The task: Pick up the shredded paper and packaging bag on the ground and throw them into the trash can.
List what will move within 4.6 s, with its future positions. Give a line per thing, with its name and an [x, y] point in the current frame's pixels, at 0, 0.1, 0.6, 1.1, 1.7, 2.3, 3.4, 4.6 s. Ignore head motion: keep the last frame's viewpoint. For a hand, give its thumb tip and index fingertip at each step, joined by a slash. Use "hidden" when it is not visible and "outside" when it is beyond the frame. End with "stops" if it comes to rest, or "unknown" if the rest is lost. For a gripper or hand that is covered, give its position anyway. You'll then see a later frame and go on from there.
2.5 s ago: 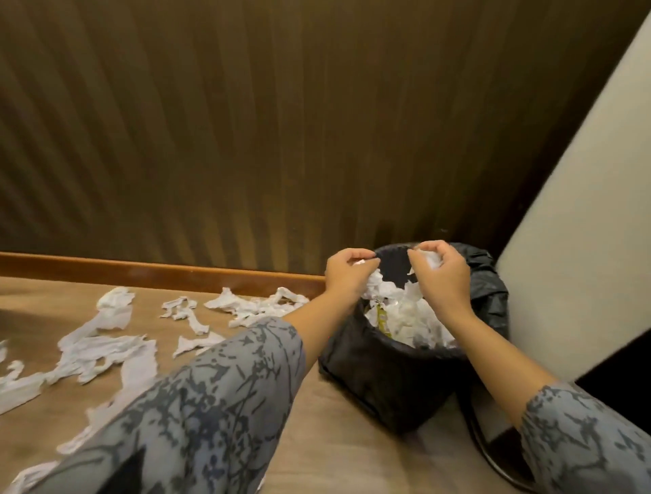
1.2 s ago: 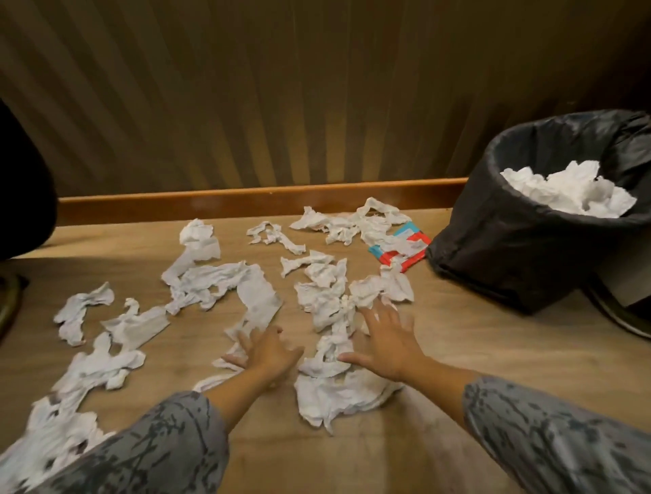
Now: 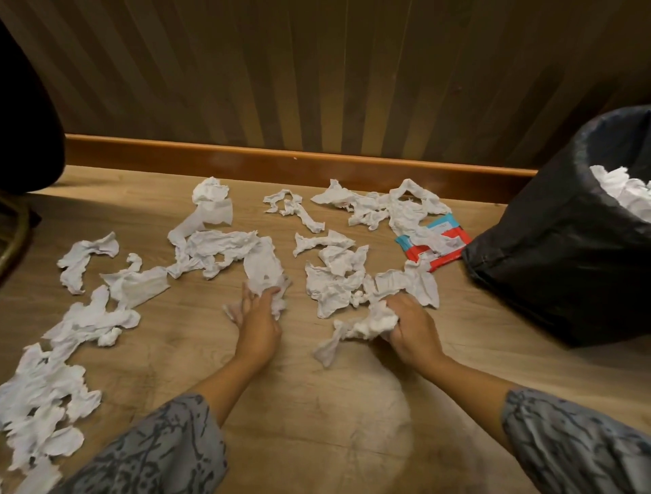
long white paper strip: [264, 280] [263, 283] [290, 321] [300, 368] [395, 221] outside hidden hidden
crumpled white tissue: [364, 326] [369, 320] [352, 348] [366, 354] [497, 231] outside hidden hidden
torn white tissue clump: [336, 275] [336, 275] [336, 275] [336, 275] [336, 275] [336, 275] [336, 275] [289, 270]
torn white tissue piece: [405, 283] [405, 283] [405, 283] [405, 283] [405, 283] [405, 283] [405, 283] [373, 295]
left hand: [265, 319]/[278, 289] [270, 319]/[268, 294] [307, 346]/[289, 353] [294, 369]/[316, 358] [409, 237]/[420, 205] outside [337, 310]/[327, 270] [285, 281]/[287, 274]
right hand: [383, 316]/[385, 319] [391, 314]/[395, 313] [363, 366]/[350, 327] [374, 366]/[370, 346] [469, 234]/[477, 223] outside [381, 292]/[399, 256] [396, 271]/[384, 263]

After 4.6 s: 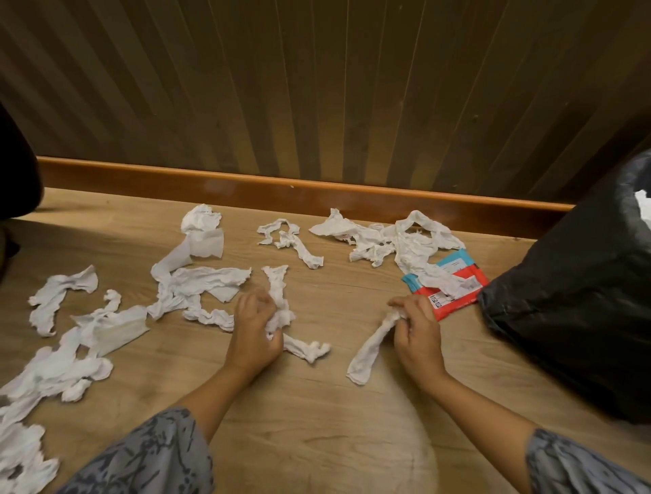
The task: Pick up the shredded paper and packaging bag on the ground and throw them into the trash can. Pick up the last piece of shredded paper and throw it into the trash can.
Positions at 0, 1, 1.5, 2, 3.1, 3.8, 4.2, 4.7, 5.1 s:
torn white tissue clump: [281, 314] [293, 345] [357, 299] [590, 210] hidden hidden hidden hidden hidden
torn white tissue piece: [376, 341] [383, 328] [485, 271] outside hidden hidden hidden hidden hidden
thin twisted paper shred: [288, 240] [288, 240] [288, 240] [288, 240] [288, 240] [288, 240] [288, 240] [358, 247] [337, 271]
large ragged white tissue: [392, 242] [392, 242] [392, 242] [392, 242] [392, 242] [392, 242] [392, 242] [397, 251] [464, 240]
left hand: [277, 326]/[279, 318] [309, 345]/[300, 328] [366, 315]/[369, 309] outside/[637, 244] [538, 211]/[534, 192] [350, 272]/[314, 247] [350, 244]/[298, 215] [372, 269]/[368, 264] [333, 286]/[332, 264]
right hand: [403, 320]/[389, 309] [414, 344]/[395, 327] [490, 283]/[504, 287] outside outside [407, 276]/[440, 235] [395, 266]/[426, 220] [382, 272]/[391, 268] [440, 246]/[444, 234]

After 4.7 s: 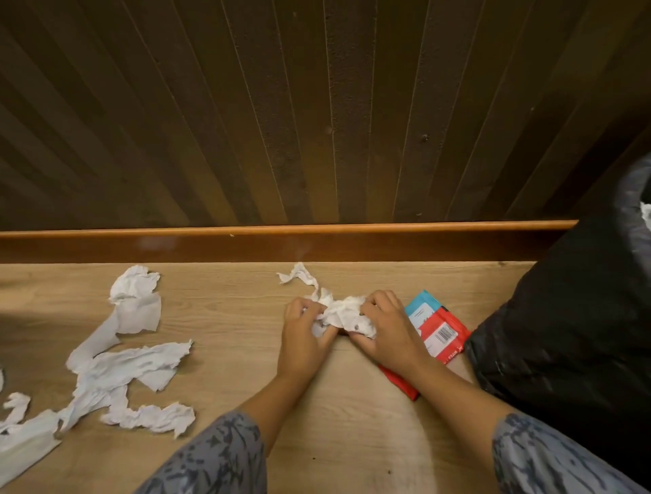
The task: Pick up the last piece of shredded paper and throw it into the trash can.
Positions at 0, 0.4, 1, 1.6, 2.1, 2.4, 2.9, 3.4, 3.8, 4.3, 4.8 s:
red and blue packaging bag: [429, 338] [429, 338] [383, 381] [600, 208] outside outside stops
thin twisted paper shred: [313, 300] [291, 335] [333, 453] [394, 379] outside hidden hidden hidden hidden hidden hidden
large ragged white tissue: [349, 315] [418, 294] [420, 338] [622, 221] outside hidden hidden hidden hidden hidden hidden
left hand: [336, 323]/[329, 318] [289, 353]/[285, 326] [337, 424]/[312, 439] [414, 252]/[409, 302] outside outside [438, 265]/[438, 208] outside outside outside outside
right hand: [347, 328]/[359, 319] [409, 292]/[411, 277] [399, 368]/[410, 352] outside outside outside [545, 226]/[517, 216] outside outside outside outside

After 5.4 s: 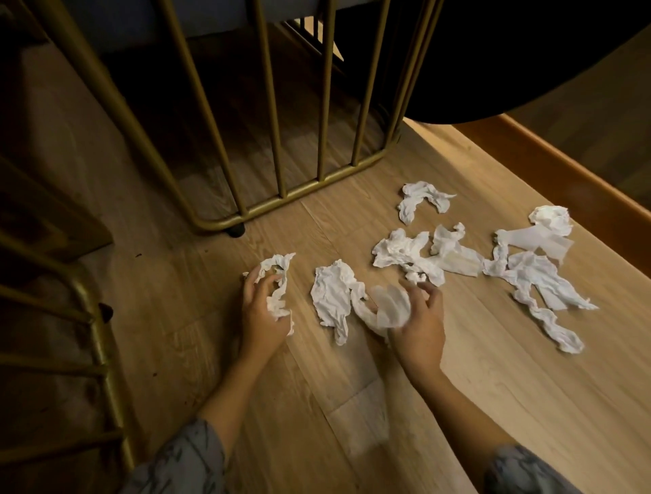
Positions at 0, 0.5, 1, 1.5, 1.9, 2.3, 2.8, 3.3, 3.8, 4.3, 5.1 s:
bunch of small paper shreds: [276, 290] [288, 308] [283, 314] [286, 316] [351, 329] [529, 307] outside hidden hidden hidden hidden
wide crumpled white tissue: [356, 303] [346, 349] [329, 315] [322, 344] [395, 353] [580, 362] outside hidden outside hidden hidden
left hand: [287, 313]/[283, 282] [303, 311]/[289, 292] [287, 313]/[289, 298] [295, 305]/[293, 316] [358, 319]/[353, 325] [522, 304]/[529, 295] outside unknown
right hand: [386, 316]/[400, 282] [347, 384]/[360, 350] [369, 282]/[364, 281] [314, 363]/[313, 317] [406, 348]/[409, 341] [605, 312]/[617, 346] outside unknown

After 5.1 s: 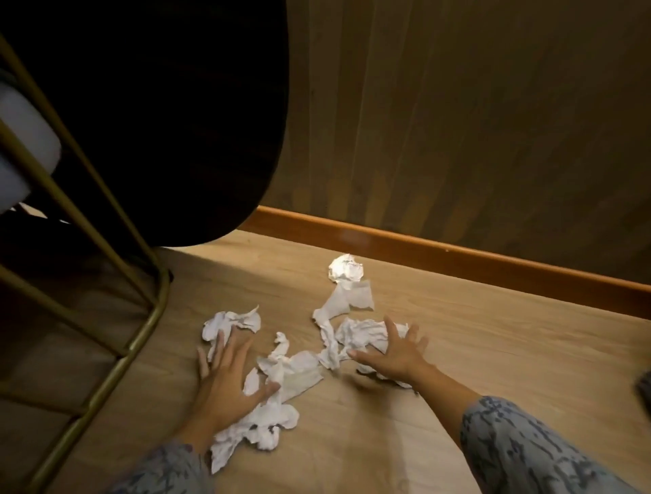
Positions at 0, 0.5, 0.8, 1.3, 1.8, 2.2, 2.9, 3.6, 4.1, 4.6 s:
lumpy white tissue clump: [256, 423] [254, 402] [234, 385] [263, 395] [271, 426] [262, 393] [285, 377] [352, 283] [385, 232] outside
curved white paper shred: [229, 325] [229, 325] [241, 348] [265, 382] hidden hidden hidden hidden hidden hidden
branching white tissue: [366, 339] [334, 355] [341, 364] [369, 353] [359, 369] [359, 353] [360, 375] [358, 347] [416, 263] outside
round white paper wad: [346, 269] [346, 269] [346, 269] [346, 269] [346, 269] [346, 269] [346, 269] [355, 272] [383, 232] outside
flat white tissue sheet: [346, 298] [346, 298] [346, 298] [346, 298] [346, 298] [346, 298] [346, 298] [353, 325] [411, 258] outside
left hand: [277, 384]/[252, 336] [267, 395]/[263, 371] [236, 390]/[228, 363] [268, 387]/[259, 393] [303, 450]/[272, 418] [269, 396]/[267, 381] [296, 372]/[293, 360] [353, 290]/[355, 269] [386, 236]/[388, 231] outside
right hand: [349, 353]/[385, 316] [298, 385]/[313, 373] [356, 380]/[351, 365] [340, 377]/[355, 353] [349, 382]/[356, 384] [357, 356]/[356, 335] [355, 379]/[354, 360] [348, 338]/[356, 340] [417, 266]/[416, 259] outside

